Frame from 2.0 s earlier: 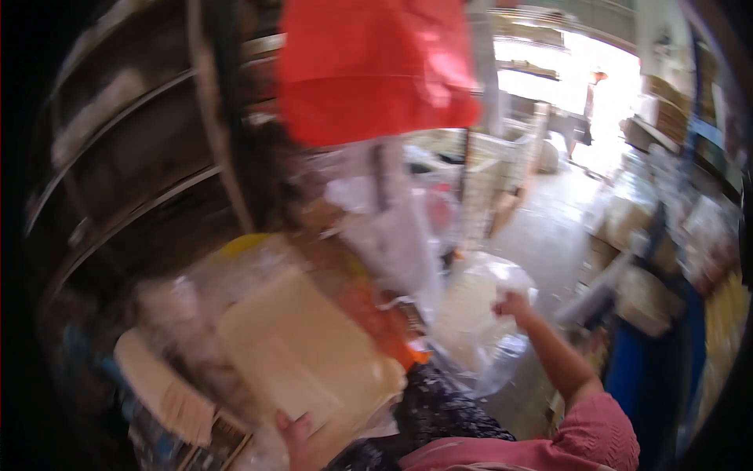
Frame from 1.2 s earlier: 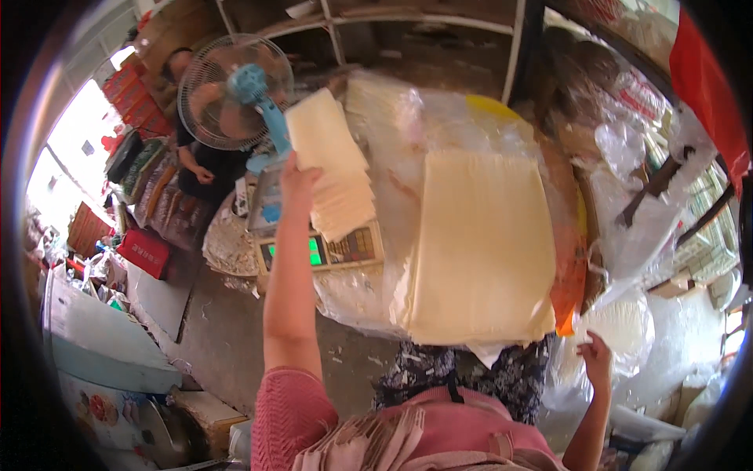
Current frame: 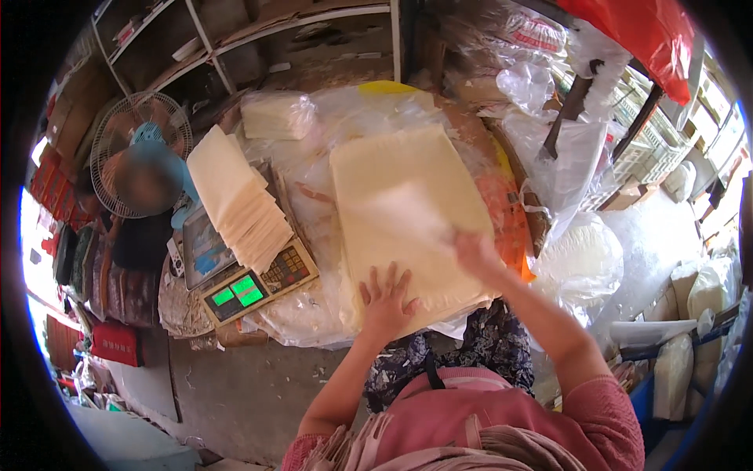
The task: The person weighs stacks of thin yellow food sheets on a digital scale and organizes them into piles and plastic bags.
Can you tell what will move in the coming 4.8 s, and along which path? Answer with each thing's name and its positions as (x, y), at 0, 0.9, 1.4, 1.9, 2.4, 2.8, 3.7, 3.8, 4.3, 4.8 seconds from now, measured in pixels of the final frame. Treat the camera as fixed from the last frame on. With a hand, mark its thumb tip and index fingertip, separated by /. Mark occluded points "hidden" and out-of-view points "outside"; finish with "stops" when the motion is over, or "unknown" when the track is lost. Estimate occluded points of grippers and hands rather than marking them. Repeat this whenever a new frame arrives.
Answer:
stack of folded yellow sheets: (238, 198) (238, 198) (238, 198) (238, 198) (238, 198) (238, 198) (236, 205) (237, 201) (289, 233) (391, 217)
single thin yellow sheet: (406, 214) (410, 236) (400, 237) (390, 236) (410, 249) (414, 263) (404, 231) (411, 174) (446, 160) (446, 160)
left hand: (416, 301)/(406, 274) (352, 282)/(353, 275) (391, 286)/(375, 258) (340, 255)/(306, 244) (383, 272)/(358, 243) (368, 280)/(360, 264) (223, 260)/(238, 257) (228, 250)/(241, 240) (280, 299)/(295, 283) (362, 276)/(362, 253)
right hand: (455, 254)/(445, 240) (514, 251)/(493, 231) (438, 246)/(432, 218) (434, 257)/(413, 238) (453, 251)/(456, 238) (466, 271)/(452, 241) (431, 265)/(425, 222) (431, 221)/(441, 185) (357, 206)/(371, 143) (443, 196)/(447, 173)

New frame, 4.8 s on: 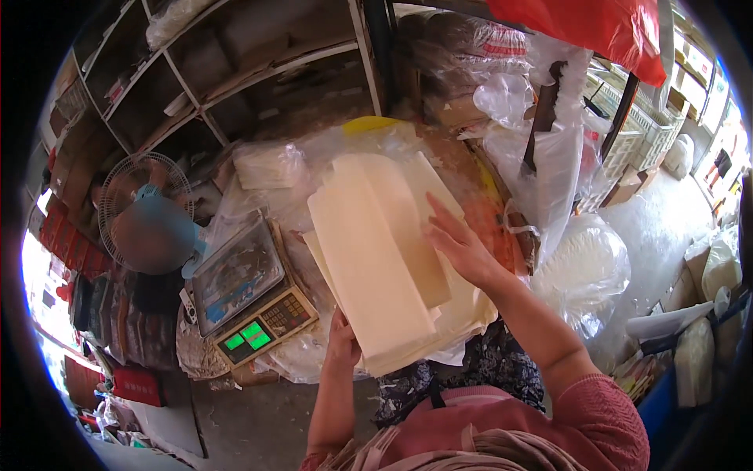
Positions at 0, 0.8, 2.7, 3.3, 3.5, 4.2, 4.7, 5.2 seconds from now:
stack of folded yellow sheets: (376, 259) (391, 256) (381, 248) (388, 250) stops
single thin yellow sheet: (433, 188) (433, 188) (433, 188) (433, 188) (433, 188) (433, 188) (429, 197) (444, 200)
left hand: (358, 314)/(358, 291) (365, 325)/(358, 299) (371, 277)/(390, 267) (361, 273)/(384, 265) (370, 278)/(382, 267) (388, 287)/(379, 268) stops
right hand: (418, 237)/(427, 208) (438, 254)/(424, 252) (396, 262)/(389, 236) (412, 271)/(424, 235) (411, 270)/(422, 233) (436, 232)/(445, 219) (447, 221)/(458, 201) (468, 210)/(464, 200)

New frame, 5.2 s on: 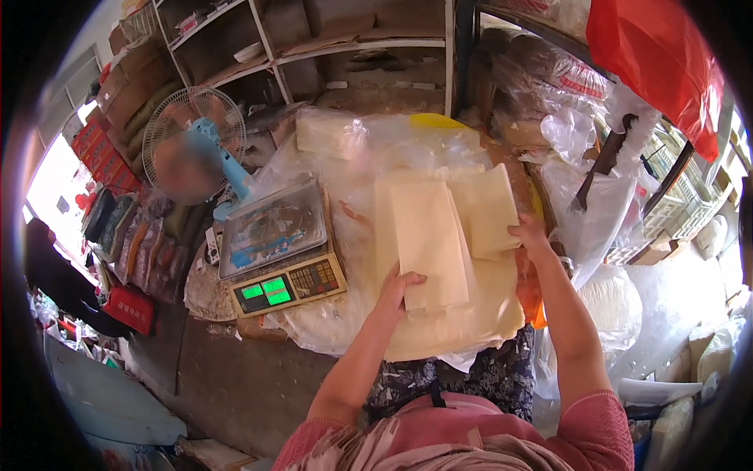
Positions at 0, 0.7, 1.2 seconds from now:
left hand: (419, 278)/(416, 260) (450, 241)/(441, 209) (454, 246)/(444, 220)
right hand: (509, 228)/(507, 218) (553, 349)/(534, 339) (609, 235)/(614, 235)

